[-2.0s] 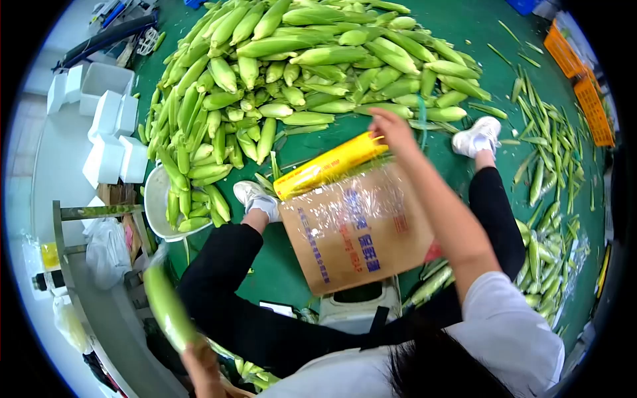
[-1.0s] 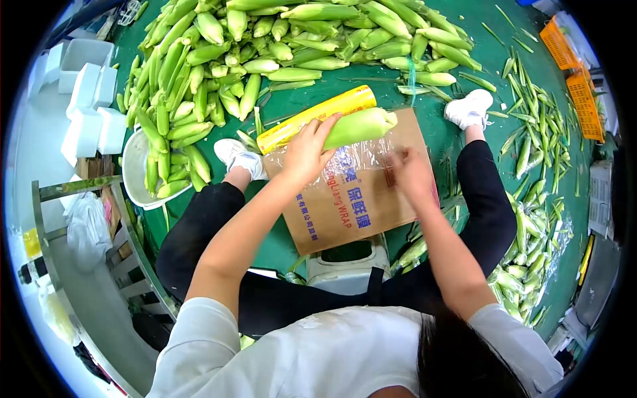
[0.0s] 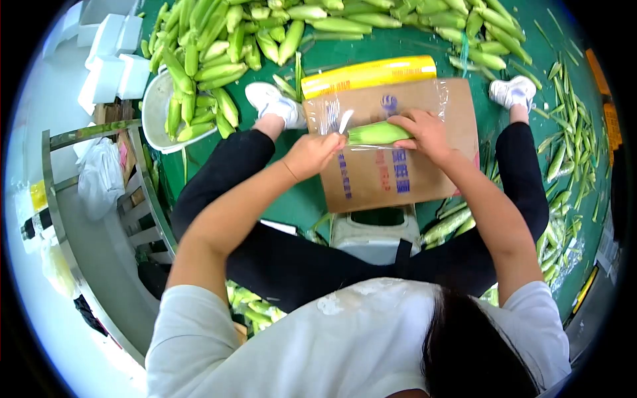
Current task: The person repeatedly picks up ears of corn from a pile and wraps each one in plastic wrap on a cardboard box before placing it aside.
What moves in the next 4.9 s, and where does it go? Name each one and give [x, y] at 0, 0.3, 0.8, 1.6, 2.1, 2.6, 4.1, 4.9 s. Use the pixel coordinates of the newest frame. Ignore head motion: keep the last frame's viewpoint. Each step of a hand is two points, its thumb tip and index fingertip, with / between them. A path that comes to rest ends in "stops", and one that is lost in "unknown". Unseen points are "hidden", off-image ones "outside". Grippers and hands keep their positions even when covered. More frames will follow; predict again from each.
green ear of corn: [382, 132] [387, 154] [396, 141] hidden hidden hidden hidden hidden
green ear of corn: outside outside outside outside outside [406, 126] [385, 159] [391, 155]
left hand: [339, 149]/[338, 145] [374, 139]/[379, 126] [423, 115]/[434, 110] [428, 185]/[449, 174] outside [387, 138]/[392, 111] [355, 143]/[353, 141] [418, 131]/[435, 123]
right hand: [395, 147]/[392, 123] [395, 131]/[398, 122] [382, 159]/[375, 135] [474, 327]/[481, 317] [548, 177]/[549, 166] [455, 166]/[454, 169] [404, 171]/[396, 149] [395, 171]/[380, 149]

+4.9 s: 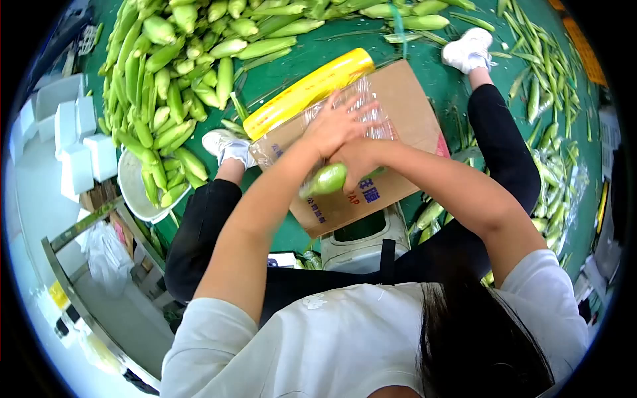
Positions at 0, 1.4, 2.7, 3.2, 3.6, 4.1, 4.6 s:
green ear of corn: hidden [314, 72] [335, 157] [343, 169] [449, 277] hidden hidden
green ear of corn: hidden hidden [294, 46] [294, 46] [294, 46] [297, 42] [326, 121]
left hand: [366, 138]/[381, 122] [306, 108]/[293, 78] [309, 133]/[302, 115] [363, 126]/[377, 109] [392, 216]/[411, 202] [307, 62]/[287, 58] [293, 144]/[294, 114]
right hand: [351, 190]/[333, 171] [396, 158]/[403, 156] [312, 129]/[313, 112] [338, 199]/[325, 182] [448, 309]/[434, 265] [521, 249]/[528, 238] [421, 127]/[417, 130]

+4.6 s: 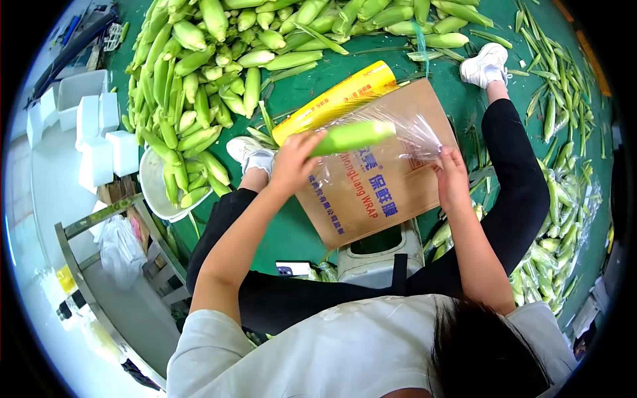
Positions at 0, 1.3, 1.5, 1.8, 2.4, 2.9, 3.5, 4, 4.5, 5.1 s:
green ear of corn: [350, 136] [354, 160] [354, 157] [386, 237] hidden hidden hidden hidden hidden hidden
green ear of corn: hidden hidden hidden hidden [340, 16] [351, 9] [355, 154] [354, 162] [366, 205] [361, 159]
left hand: [318, 157]/[321, 128] [313, 98]/[305, 90] [373, 121]/[381, 111] [390, 169]/[408, 154] [424, 229]/[443, 228] [357, 26]/[336, 18] [331, 178]/[328, 147] [336, 204]/[333, 191] [345, 196]/[344, 190] [383, 133]/[393, 123]
right hand: [440, 145]/[436, 148] [347, 167]/[344, 144] [350, 177]/[334, 152] [381, 255]/[373, 238] [492, 312]/[503, 303] [531, 171]/[536, 155] [435, 181]/[436, 185] [348, 176]/[330, 154] [358, 200]/[357, 183] [350, 175]/[341, 156]

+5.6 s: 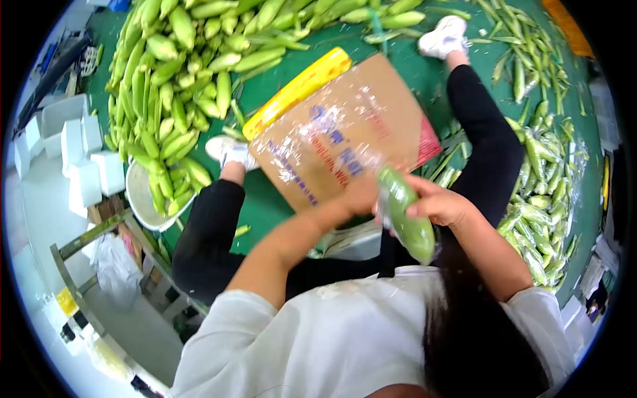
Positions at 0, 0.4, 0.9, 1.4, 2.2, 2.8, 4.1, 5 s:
green ear of corn: [406, 216] [402, 207] [209, 335] hidden hidden hidden hidden hidden
green ear of corn: hidden hidden [363, 9] [316, 30] [348, 150] [331, 101] [304, 124] [316, 130]
left hand: [393, 181]/[402, 159] [400, 250]/[386, 217] [206, 339]/[218, 332] [167, 218]/[163, 207] [329, 160]/[356, 148] [334, 123]/[335, 121] [298, 170]/[292, 160] [288, 74]/[282, 59]
right hand: [404, 219]/[378, 197] [394, 160]/[381, 125] [342, 15]/[341, 25] [330, 47]/[322, 49] [374, 195]/[385, 207] [384, 80]/[377, 79] [316, 131]/[303, 109] [308, 141]/[302, 120]

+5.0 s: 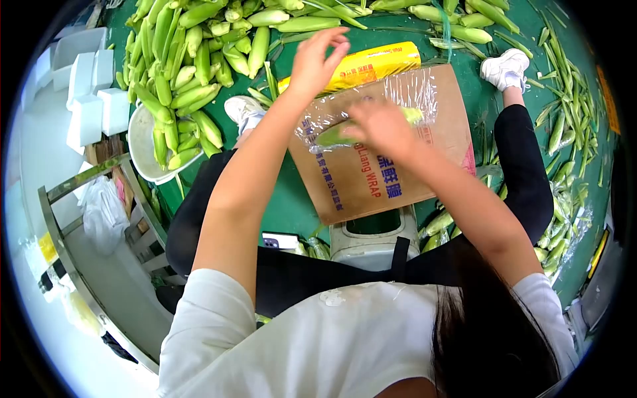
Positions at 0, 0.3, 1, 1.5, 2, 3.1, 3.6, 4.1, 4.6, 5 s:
yellow roll of plastic wrap: [355, 68] [355, 68] [355, 68] [355, 68] [355, 68] [355, 68] [355, 68] [346, 76] [341, 72] [341, 72]
green ear of corn: [366, 127] [375, 153] [406, 303] [516, 293] [183, 301] hidden hidden hidden hidden hidden
green ear of corn with a loose husk: hidden hidden hidden hidden [466, 10] [389, 115] [352, 133] [373, 176] [366, 123] [379, 193]
left hand: [353, 54]/[351, 35] [411, 119]/[422, 106] [416, 174]/[437, 157] [457, 240]/[463, 217] [227, 330]/[227, 320] [369, 142]/[362, 104] [344, 192]/[344, 169] [332, 168]/[329, 163] [364, 49]/[360, 39] [407, 149]/[421, 125]
right hand: [352, 135]/[352, 110] [363, 173]/[354, 147] [389, 302]/[385, 290] [540, 293]/[538, 254] [424, 16]/[410, 14] [437, 168]/[438, 169] [356, 146]/[345, 114] [374, 187]/[365, 157] [345, 135]/[343, 106] [366, 209]/[354, 186]

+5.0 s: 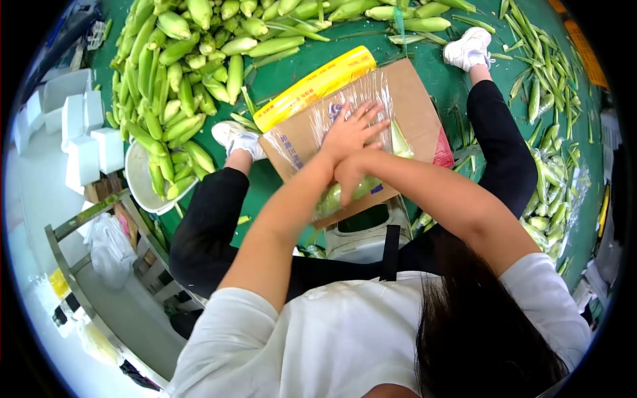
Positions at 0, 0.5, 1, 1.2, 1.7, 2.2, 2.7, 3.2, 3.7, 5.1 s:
green ear of corn with a loose husk: [356, 188] [419, 206] [167, 303] [232, 328] hidden hidden hidden hidden hidden hidden
green ear of corn: hidden hidden outside outside [262, 105] [353, 127] [328, 147] [342, 173] [329, 131] hidden
left hand: [379, 144]/[388, 119] [380, 191]/[380, 174] [227, 327]/[225, 325] [234, 333]/[228, 335] [232, 164]/[236, 152] [344, 146]/[340, 115] [331, 177]/[327, 154] [310, 184]/[308, 178] [304, 85]/[294, 83] [287, 33]/[274, 21]
right hand: [349, 206]/[336, 188] [416, 197]/[397, 178] [286, 26]/[283, 28] [255, 21]/[261, 11] [275, 120]/[272, 84] [402, 145]/[411, 138] [337, 155]/[330, 132] [355, 180]/[335, 163] [319, 145]/[311, 120] [537, 204]/[546, 191]

